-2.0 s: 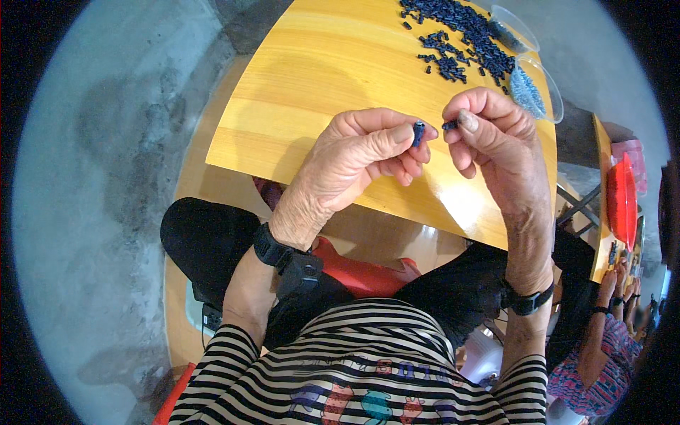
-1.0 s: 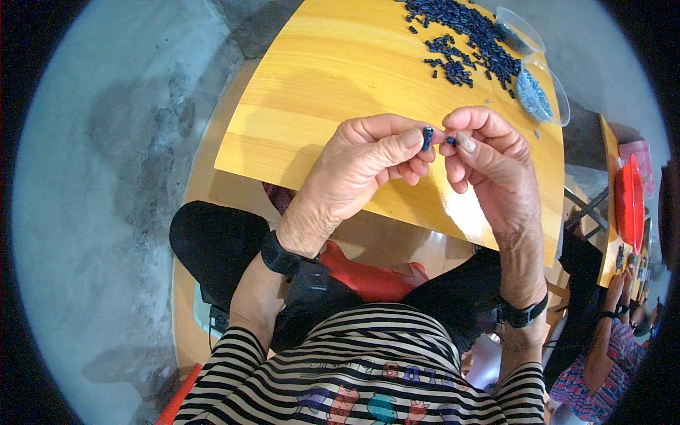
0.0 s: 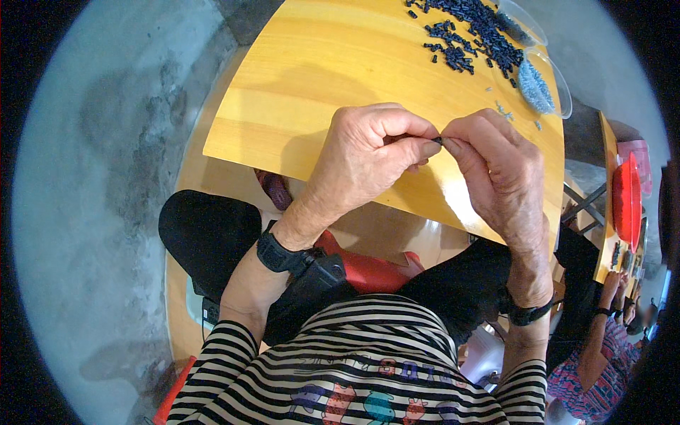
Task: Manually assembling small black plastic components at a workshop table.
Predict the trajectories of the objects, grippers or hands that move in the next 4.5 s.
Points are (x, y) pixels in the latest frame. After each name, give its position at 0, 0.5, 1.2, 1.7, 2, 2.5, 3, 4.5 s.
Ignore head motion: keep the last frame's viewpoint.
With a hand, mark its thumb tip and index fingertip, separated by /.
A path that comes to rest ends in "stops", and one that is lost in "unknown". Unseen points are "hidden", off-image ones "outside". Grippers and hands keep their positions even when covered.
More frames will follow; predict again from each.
dark plastic tube housing: (437, 140) (436, 141) (433, 139) (435, 131) (441, 139) (450, 141) (449, 145) (425, 114)
small dark plastic cap: hidden hidden hidden hidden (448, 151) (466, 140) (459, 145) (427, 112)
left hand: (432, 149)/(433, 142) (433, 149)/(435, 142) (433, 147)/(433, 136) (436, 138)/(437, 132) (436, 144)/(437, 138) (442, 149)/(443, 138) (443, 155)/(445, 147) (420, 120)/(416, 117)
right hand: (458, 142)/(458, 138) (460, 150)/(458, 141) (451, 149)/(449, 143) (459, 154)/(449, 131) (457, 151)/(454, 135) (475, 131)/(468, 115) (462, 136)/(459, 116) (438, 96)/(433, 92)

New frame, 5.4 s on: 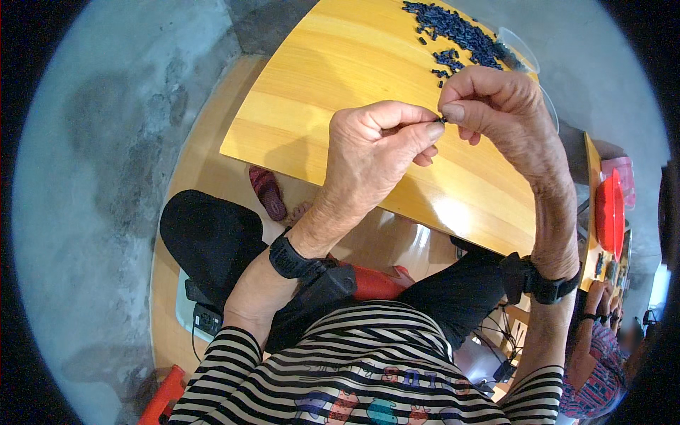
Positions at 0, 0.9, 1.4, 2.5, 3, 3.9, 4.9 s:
dark plastic tube housing: (439, 120) (441, 118) (442, 116) (442, 122) (439, 125) (437, 111) (449, 134)
small dark plastic cap: (444, 119) (447, 113) (448, 110) (445, 117) (441, 122) (442, 105) hidden
left hand: (436, 128)/(435, 124) (429, 129)/(429, 124) (433, 121)/(435, 116) (434, 125)/(436, 122) (436, 132)/(435, 124) (425, 111)/(433, 109) (450, 116)/(454, 120)
right hand: (446, 109)/(447, 113) (434, 114)/(435, 114) (457, 102)/(441, 102) (449, 107)/(440, 109) (443, 114)/(435, 115) (451, 105)/(434, 89) (464, 120)/(447, 100)

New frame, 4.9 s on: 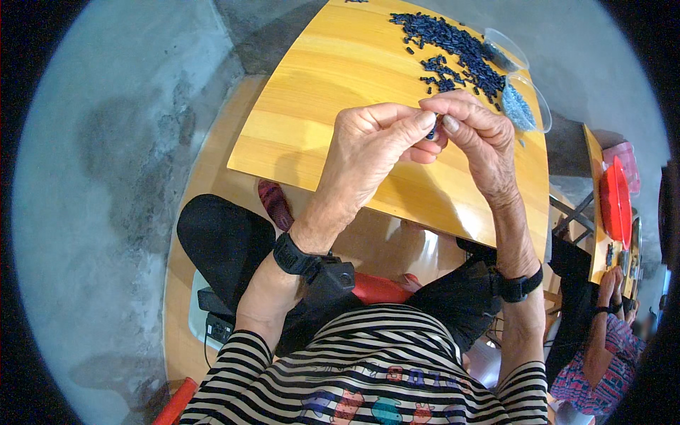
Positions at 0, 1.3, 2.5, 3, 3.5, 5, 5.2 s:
dark plastic tube housing: (431, 134) (437, 144) hidden hidden (443, 145) hidden hidden
left hand: (429, 116)/(436, 121) (437, 154)/(431, 149) (446, 148)/(445, 142) (440, 150)/(438, 143) stops
right hand: (445, 119)/(427, 103) (449, 152)/(437, 135) (449, 135)/(442, 126) (445, 137)/(438, 130) (445, 136)/(438, 129) (436, 80)/(411, 88) (424, 85)/(407, 91)

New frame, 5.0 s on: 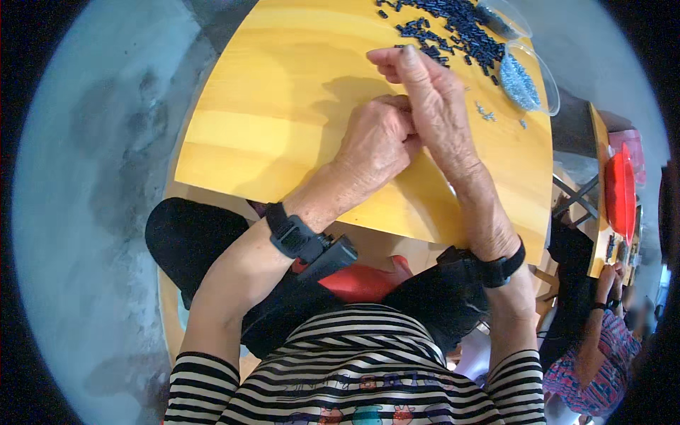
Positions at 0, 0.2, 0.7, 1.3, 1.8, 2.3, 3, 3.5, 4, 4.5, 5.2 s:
left hand: (421, 137)/(422, 131) (418, 137)/(416, 127) (420, 137)/(414, 127) (421, 140)/(411, 124) (424, 137)/(417, 133) (432, 167)/(427, 168) (452, 174)/(444, 180) (402, 68)/(398, 58) (399, 69)/(398, 63) (401, 62)/(401, 55) (404, 69)/(402, 63)
right hand: (409, 50)/(380, 60) (392, 57)/(374, 65) (394, 75)/(372, 74) (380, 90)/(365, 77) (524, 64)/(454, 51) (417, 180)/(439, 150) (490, 179)/(500, 161) (557, 195)/(562, 183) (511, 121)/(509, 108) (468, 88)/(470, 84) (441, 137)/(445, 131)

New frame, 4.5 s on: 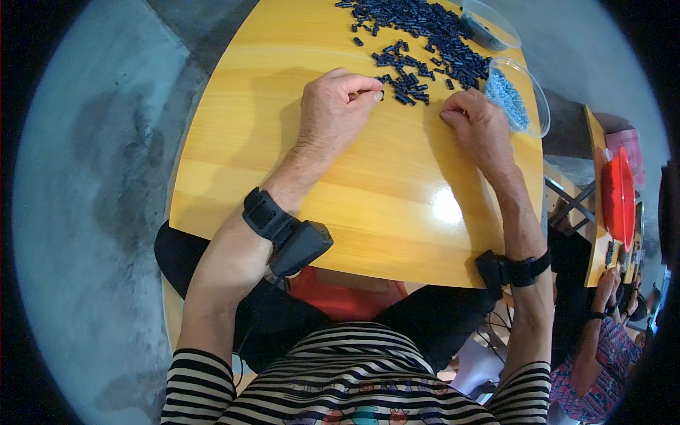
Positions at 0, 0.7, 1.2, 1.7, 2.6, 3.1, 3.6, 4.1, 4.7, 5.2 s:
dark plastic tube housing: (380, 96) (384, 98) (383, 115) (391, 113) (392, 102) (386, 109) stops
dark plastic tube housing: (380, 79) (380, 79) (380, 79) (380, 79) (380, 79) (374, 85) (375, 139) (365, 160) (379, 185) (408, 214)
left hand: (376, 94)/(376, 87) (380, 100)/(379, 94) (377, 114)/(375, 110) (389, 116)/(389, 106) (388, 106)/(385, 96) (375, 92)/(373, 82) (374, 144)/(377, 132) (365, 170)/(366, 156) (366, 175)/(375, 164) (394, 215)/(404, 207)
right hand: (450, 113)/(452, 108) (418, 173)/(422, 168) (420, 166)/(423, 154) (422, 165)/(426, 157) (422, 162)/(427, 156) (420, 164)/(424, 157) (424, 163)/(426, 159) (431, 161)/(435, 158) (435, 192)/(446, 173) (408, 215)/(416, 212)

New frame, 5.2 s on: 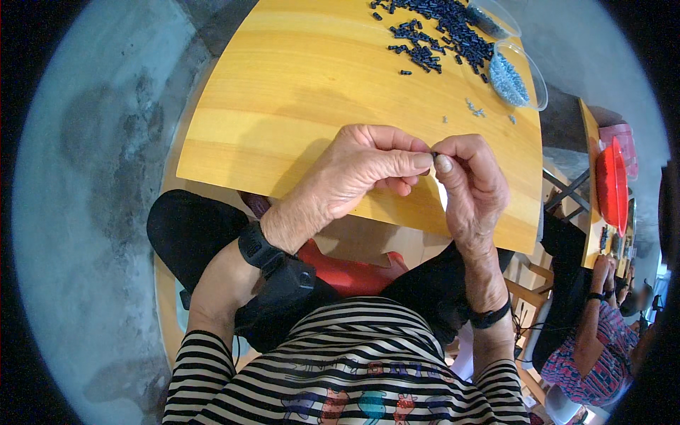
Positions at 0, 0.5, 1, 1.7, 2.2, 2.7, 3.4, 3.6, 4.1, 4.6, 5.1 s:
dark plastic tube housing: (433, 155) (434, 149) (427, 163) (423, 151) (422, 149) (422, 147) (424, 147) (423, 147) (422, 144) (421, 141) (415, 138)
tiny grey-blue plastic pin: (444, 119) (444, 119) (444, 119) (441, 116) (464, 117) (442, 137) (441, 139) (439, 140) (437, 141) (446, 140) (449, 145)
left hand: (422, 154)/(427, 152) (426, 154)/(425, 149) (426, 170)/(425, 166) (419, 157)/(418, 155) (420, 155)/(420, 150) (420, 154)/(420, 147) (420, 156)/(421, 146) (419, 156)/(420, 146) (419, 152)/(420, 145) (417, 149)/(419, 141) (412, 147)/(412, 138)
right hand: (432, 159)/(439, 156) (450, 155)/(445, 146) (434, 169)/(437, 162) (450, 123)/(449, 114) (466, 115)/(461, 116) (456, 129)/(441, 136) (456, 131)/(441, 135) (453, 132)/(439, 137) (451, 134)/(438, 137) (455, 133)/(440, 130) (462, 139)/(447, 131)

